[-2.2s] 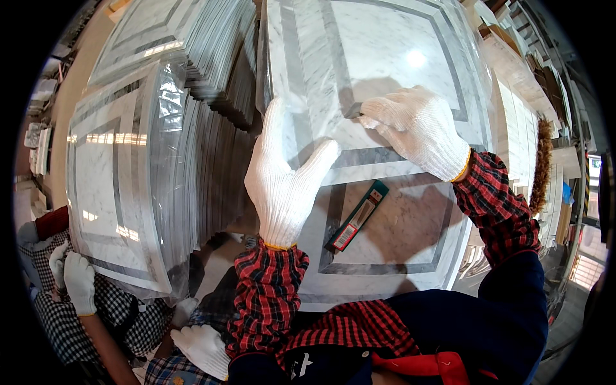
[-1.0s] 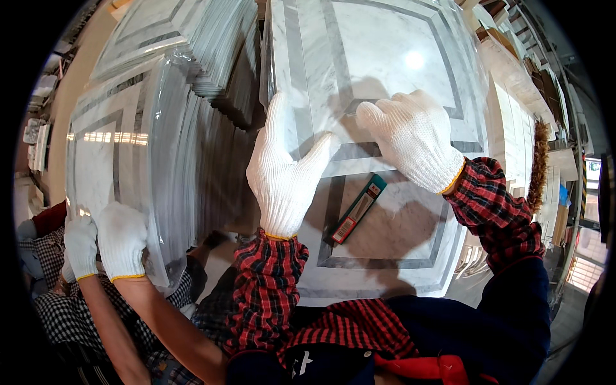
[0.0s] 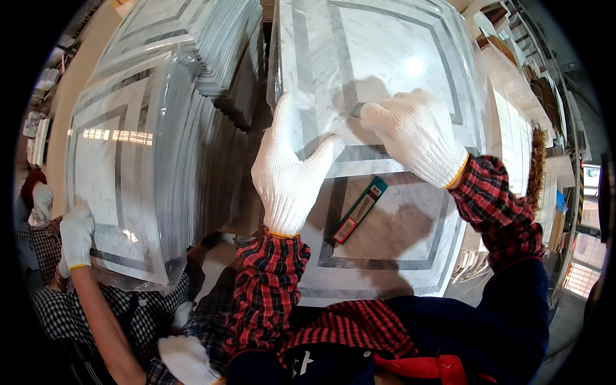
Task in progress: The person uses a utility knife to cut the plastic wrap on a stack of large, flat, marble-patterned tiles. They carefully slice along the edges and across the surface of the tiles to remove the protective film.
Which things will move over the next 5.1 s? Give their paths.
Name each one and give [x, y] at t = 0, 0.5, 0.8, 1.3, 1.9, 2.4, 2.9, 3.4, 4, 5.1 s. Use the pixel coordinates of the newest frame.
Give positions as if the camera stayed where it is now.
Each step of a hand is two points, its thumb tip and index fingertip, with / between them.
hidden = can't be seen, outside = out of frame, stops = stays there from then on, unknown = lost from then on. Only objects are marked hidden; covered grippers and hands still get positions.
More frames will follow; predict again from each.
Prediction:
small utility knife blade: [356, 117] [343, 116] [360, 114] [358, 114] [356, 114] [351, 113] [355, 118] [358, 112] hidden [376, 128]
marble-patterned tile with grey borders: [393, 58] [390, 60] [394, 58] [391, 58] [390, 57] [392, 57] [393, 61] [376, 60] [416, 63] [421, 82]
left hand: [336, 141]/[294, 96] [334, 142]/[294, 100] [337, 140]/[296, 96] [333, 143]/[292, 100] [330, 142]/[296, 105] [333, 141]/[300, 104] [333, 145]/[303, 110] [333, 138]/[311, 106] [366, 142]/[331, 100] [362, 158]/[334, 118]
right hand: [380, 122]/[378, 121] [379, 121]/[370, 114] [375, 121]/[374, 115] [372, 117]/[371, 110] [380, 118]/[374, 116] [377, 112]/[378, 110] [380, 120]/[377, 119] [372, 114]/[377, 109] [395, 113]/[400, 112] [399, 126]/[399, 125]

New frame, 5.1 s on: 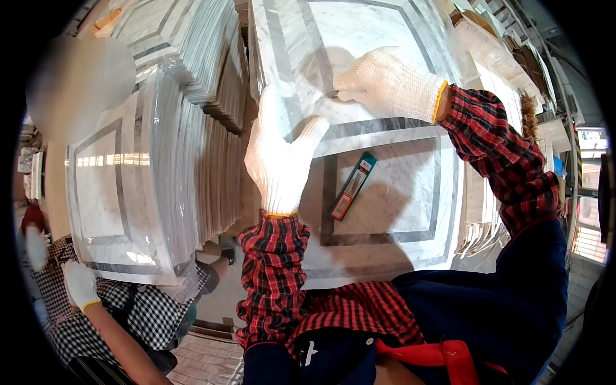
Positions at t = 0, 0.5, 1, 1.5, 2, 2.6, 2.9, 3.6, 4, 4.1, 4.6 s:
small utility knife blade: [332, 94] [342, 89] [336, 92] [334, 97] [342, 96] [344, 86] [331, 96] [328, 94] [330, 94] [335, 93] [335, 91]
right hand: [354, 89]/[355, 88] [351, 94]/[352, 83] [349, 98]/[345, 88] [350, 100]/[344, 90] [358, 99]/[355, 91] [366, 82]/[354, 79] [348, 83]/[340, 86] [340, 90]/[344, 89] [355, 92]/[346, 91] [358, 92]/[351, 91] [348, 97]/[355, 95]

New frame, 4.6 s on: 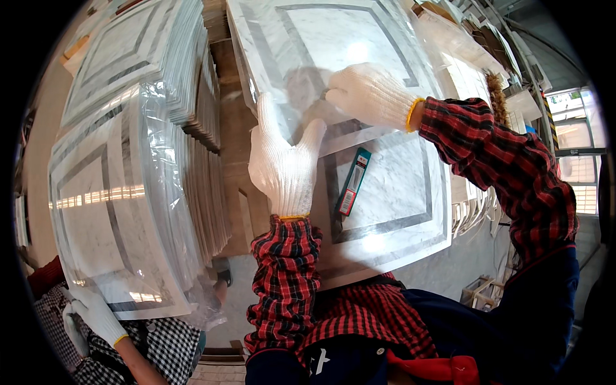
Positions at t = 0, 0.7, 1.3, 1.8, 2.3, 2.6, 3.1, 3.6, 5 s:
small utility knife blade: [322, 95] [320, 96] [393, 61] [399, 67] [400, 70] [353, 94] [319, 104] [320, 104] [286, 102]
left hand: [318, 125]/[281, 100] [319, 125]/[271, 95] [307, 123]/[245, 99] [292, 118]/[263, 99] [288, 121]/[275, 110] [300, 118]/[254, 98] [298, 120]/[243, 100] [297, 121]/[245, 100] [242, 126]/[218, 116]
right hand: [336, 99]/[341, 97] [333, 103]/[331, 102] [396, 68]/[388, 67] [402, 73]/[394, 72] [406, 74]/[393, 74] [364, 95]/[357, 89] [331, 104]/[336, 96] [334, 105]/[339, 100] [301, 98]/[300, 95]

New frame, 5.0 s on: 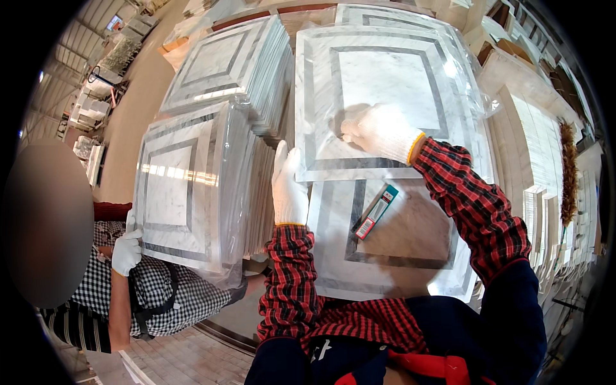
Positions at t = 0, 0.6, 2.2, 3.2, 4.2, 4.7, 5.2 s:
small utility knife blade: [341, 137] [344, 131] [344, 130] [345, 129] [356, 111] [400, 98] [352, 125]
left hand: [299, 150]/[288, 138] [325, 162]/[293, 136] [320, 159]/[297, 135] [319, 159]/[296, 135] [318, 156]/[294, 135] [379, 167]/[375, 149] [320, 156]/[292, 142]
right hand: [352, 135]/[354, 132] [350, 132]/[355, 128] [349, 129]/[352, 124] [349, 128]/[354, 125] [361, 113]/[358, 110] [404, 104]/[401, 102] [360, 126]/[360, 121]

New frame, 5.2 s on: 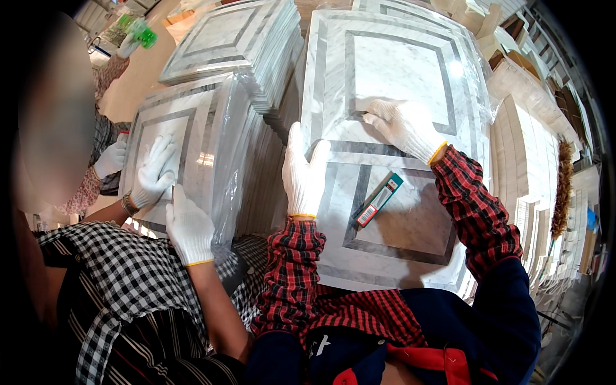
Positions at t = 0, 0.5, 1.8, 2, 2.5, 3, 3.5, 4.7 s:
small utility knife blade: [360, 115] [352, 119] [351, 118] [351, 116] [351, 116] [356, 114] [352, 117] [375, 100]
right hand: [368, 117]/[368, 111] [356, 119]/[362, 115] [361, 125]/[364, 121] [360, 123]/[364, 118] [359, 122]/[365, 118] [362, 116]/[366, 113] [357, 119]/[365, 117] [382, 106]/[380, 110]

